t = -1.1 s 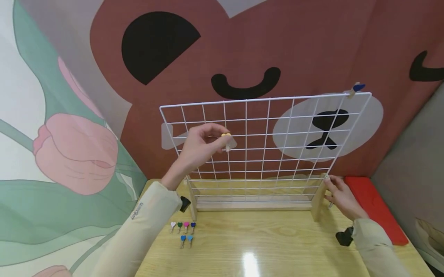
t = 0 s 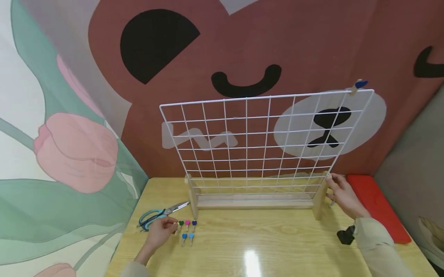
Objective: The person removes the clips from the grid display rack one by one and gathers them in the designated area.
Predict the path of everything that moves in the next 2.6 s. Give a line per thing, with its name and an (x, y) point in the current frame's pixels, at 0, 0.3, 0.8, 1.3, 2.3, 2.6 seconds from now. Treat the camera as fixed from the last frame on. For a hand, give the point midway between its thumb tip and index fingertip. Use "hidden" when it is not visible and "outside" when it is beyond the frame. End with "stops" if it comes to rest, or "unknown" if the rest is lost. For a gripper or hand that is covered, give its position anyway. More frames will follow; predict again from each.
yellow heart clip: (176, 226) (174, 239) stops
left hand: (178, 225) (176, 235) (178, 237) (175, 236) (214, 159) (236, 133)

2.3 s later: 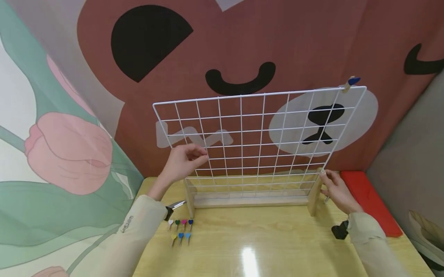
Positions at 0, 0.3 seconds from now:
left hand: (209, 158) (231, 132)

